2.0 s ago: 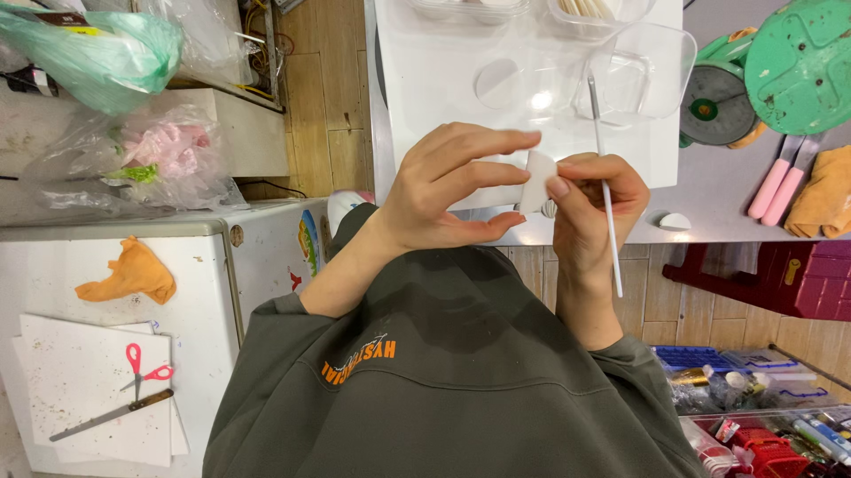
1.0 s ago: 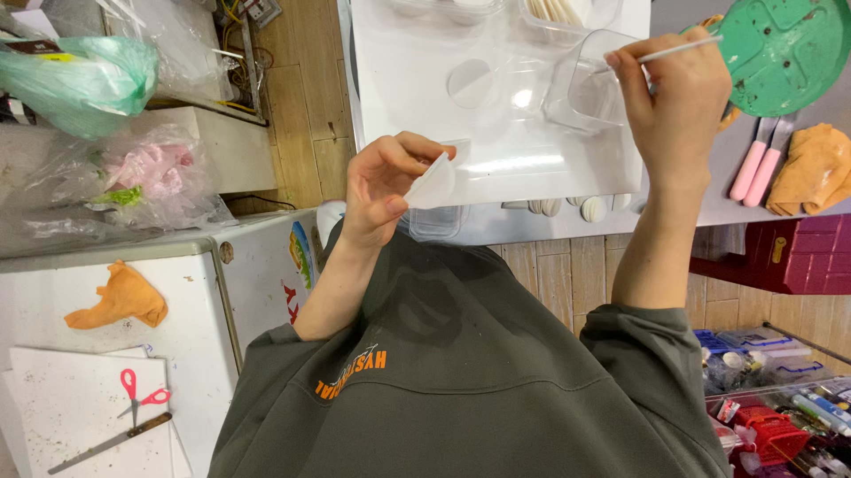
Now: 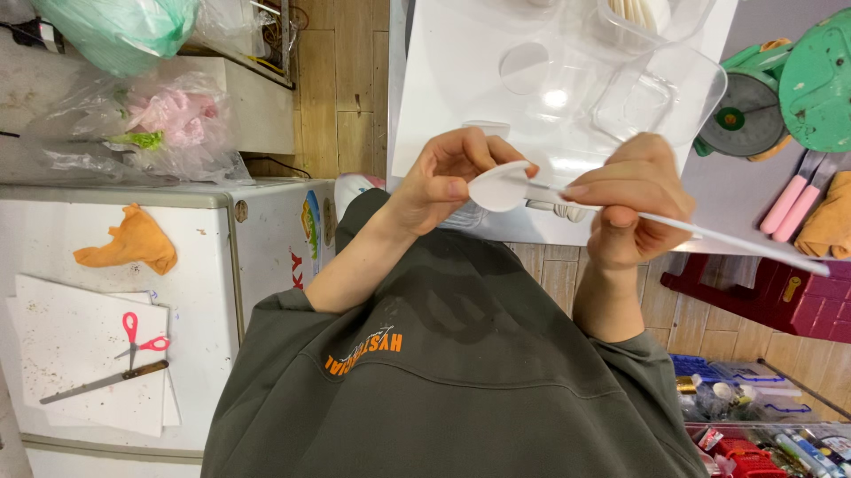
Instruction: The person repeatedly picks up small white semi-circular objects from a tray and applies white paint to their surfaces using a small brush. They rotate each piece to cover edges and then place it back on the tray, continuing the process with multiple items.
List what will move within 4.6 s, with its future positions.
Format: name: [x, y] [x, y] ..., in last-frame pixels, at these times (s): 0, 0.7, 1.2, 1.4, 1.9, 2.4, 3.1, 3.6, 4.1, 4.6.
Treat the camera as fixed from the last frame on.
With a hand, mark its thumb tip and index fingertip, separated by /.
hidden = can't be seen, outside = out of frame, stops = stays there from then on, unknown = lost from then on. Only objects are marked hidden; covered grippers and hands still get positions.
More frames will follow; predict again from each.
thin white paintbrush: [669, 222] [485, 188] [592, 186] [600, 216] [596, 233] [582, 220] [581, 217] [592, 214] [586, 196] [756, 185]
folded white paper semicircle: [500, 187] [415, 132] [459, 151] [510, 187] [536, 197] [531, 190] [544, 188] [533, 200] [521, 182] [513, 176]
folded white paper semicircle: [487, 129] [510, 156] [529, 178] [535, 206] [537, 220] hidden hidden hidden hidden hidden
left hand: [464, 190]/[483, 177] [391, 151]/[402, 128] [437, 162]/[457, 141] [477, 194]/[502, 174] [503, 217]/[524, 185] [499, 217]/[514, 179] [513, 210]/[529, 179] [518, 195]/[533, 183] [533, 192]/[535, 180] [494, 173]/[500, 158]
right hand: [606, 220]/[577, 189] [464, 201]/[459, 165] [537, 179]/[559, 170] [542, 222]/[558, 216] [543, 216]/[558, 219] [543, 200]/[545, 203] [542, 199]/[550, 203] [538, 199]/[557, 205] [538, 183]/[554, 170] [672, 142]/[672, 126]

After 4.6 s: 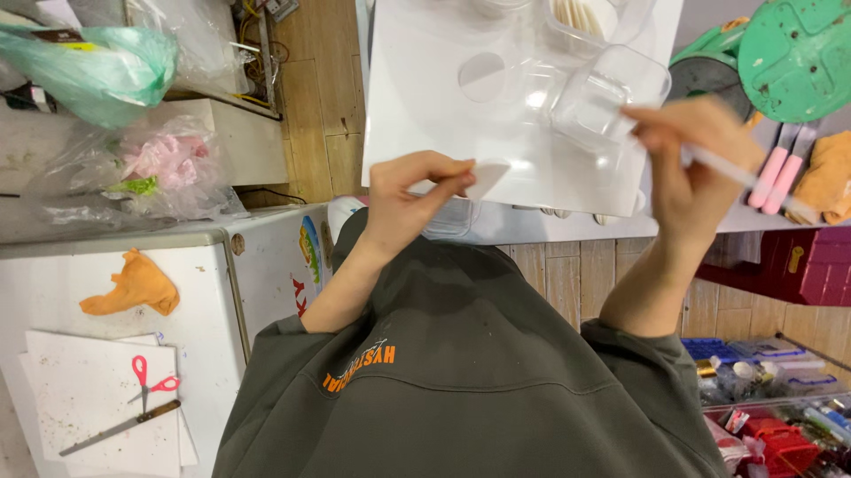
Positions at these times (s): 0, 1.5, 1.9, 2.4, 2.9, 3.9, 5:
thin white paintbrush: [711, 161] [618, 227] [581, 189] [581, 185] [594, 180] [583, 184] [534, 314]
folded white paper semicircle: [484, 179] [501, 181] [532, 207] [527, 176] [534, 161] [508, 181] [484, 346]
folded white paper semicircle: [483, 77] [483, 77] [483, 77] [478, 84] [507, 127] [502, 180] hidden
left hand: [466, 178]/[468, 163] [477, 169]/[486, 162] [498, 171]/[499, 154] [473, 66]/[456, 69] [489, 118]/[478, 131] [496, 169]/[501, 139] [475, 399]/[475, 353]
right hand: [627, 129]/[626, 113] [563, 217]/[547, 186] [537, 199]/[535, 186] [535, 180]/[548, 176] [545, 163]/[557, 162] [521, 177]/[540, 174] [503, 326]/[518, 318]

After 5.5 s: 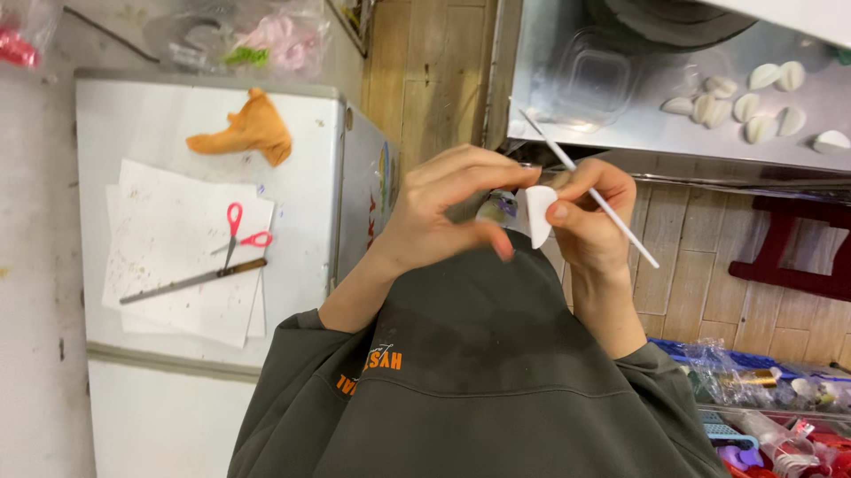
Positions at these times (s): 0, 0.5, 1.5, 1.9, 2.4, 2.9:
thin white paintbrush: [589, 189] [526, 283] [735, 17] outside outside outside
folded white paper semicircle: [539, 215] [478, 334] [670, 23] outside outside outside
left hand: [512, 250]/[519, 176] [460, 329]/[467, 318] [669, 70]/outside outside outside outside
right hand: [549, 210]/[560, 201] [496, 317]/[506, 303] [684, 69]/[697, 59] outside outside outside

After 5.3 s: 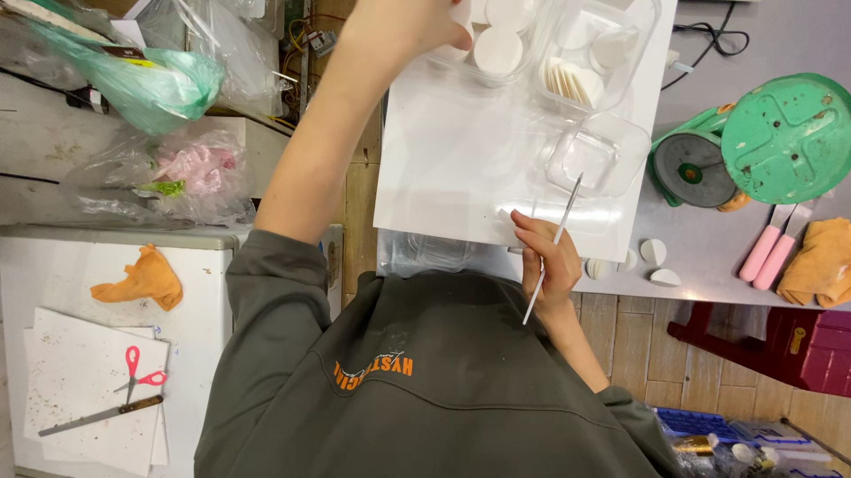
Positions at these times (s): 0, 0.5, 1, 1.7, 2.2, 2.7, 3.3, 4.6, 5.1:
thin white paintbrush: [553, 248] [541, 242] [538, 245] [533, 231] [516, 216] [524, 226] [529, 223] [544, 229] [540, 231]
stack of white paper discs: hidden hidden hidden [470, 213] [424, 164] stops
right hand: [523, 240]/[520, 230] [511, 231]/[507, 224] [508, 233]/[506, 226] [496, 225]/[498, 219] [477, 212]/[485, 185] [490, 217]/[488, 208] [491, 217]/[492, 208] [496, 240]/[506, 212] [497, 227]/[501, 221]

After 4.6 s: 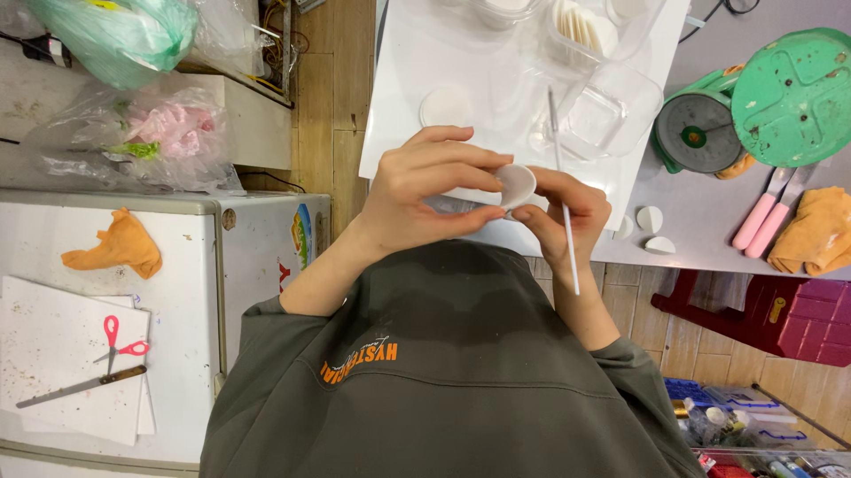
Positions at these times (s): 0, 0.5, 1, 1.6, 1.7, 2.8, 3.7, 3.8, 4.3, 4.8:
thin white paintbrush: [564, 191] [560, 193] [532, 193] [557, 186] [563, 186] [542, 188] [561, 190] [575, 186] [566, 193] [541, 190]
creased white paper disc: [515, 186] [516, 179] [484, 193] [489, 178] [485, 177] hidden [488, 160] stops
creased white paper disc: hidden hidden hidden hidden hidden [517, 201] [514, 209] [509, 199] [519, 183] [484, 191]
left hand: [499, 208]/[493, 187] [492, 183]/[481, 171] [487, 181]/[502, 162] [484, 179]/[473, 172] [476, 164]/[476, 156] [508, 233]/[492, 202] [501, 228]/[498, 206] [495, 225]/[491, 197] [489, 191]/[486, 183] [488, 199]/[503, 170]
right hand: [512, 203]/[523, 172] [512, 189]/[516, 183] [491, 192]/[502, 186] [501, 181]/[510, 173] [507, 178]/[518, 175] [552, 222]/[515, 186] [536, 253]/[528, 195] [518, 234]/[529, 182] [509, 196]/[521, 182] [492, 199]/[503, 193]

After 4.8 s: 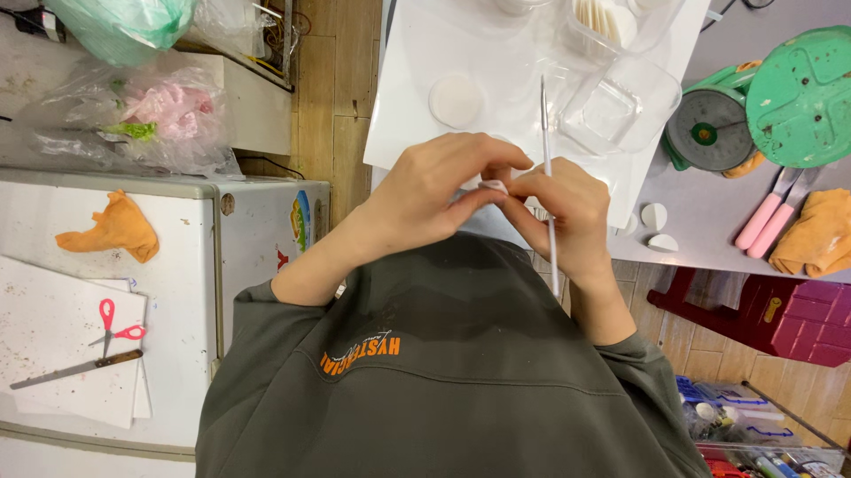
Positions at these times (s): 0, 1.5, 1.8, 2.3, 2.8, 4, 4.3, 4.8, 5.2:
thin white paintbrush: [549, 186] [585, 186] [600, 185] [580, 201] [585, 199] [570, 197] [569, 198] [585, 203] [579, 206]
creased white paper disc: [492, 186] [501, 183] [502, 97] [512, 57] stops
creased white paper disc: hidden hidden hidden hidden hidden [534, 223] [532, 223] [535, 201] [534, 199]
left hand: [496, 194]/[513, 164] [486, 182]/[475, 166] [502, 84]/[502, 61] [469, 143]/[467, 65] [469, 133]/[467, 52] [524, 240]/[514, 223] [520, 238]/[513, 224] [515, 216]/[497, 167] [513, 200]/[486, 157]
right hand: [499, 194]/[511, 188] [517, 182]/[534, 175] [528, 182]/[552, 153] [526, 191]/[528, 183] [531, 189]/[533, 178] [564, 270]/[544, 205] [565, 269]/[539, 204] [526, 213]/[538, 189] [525, 205]/[532, 194]

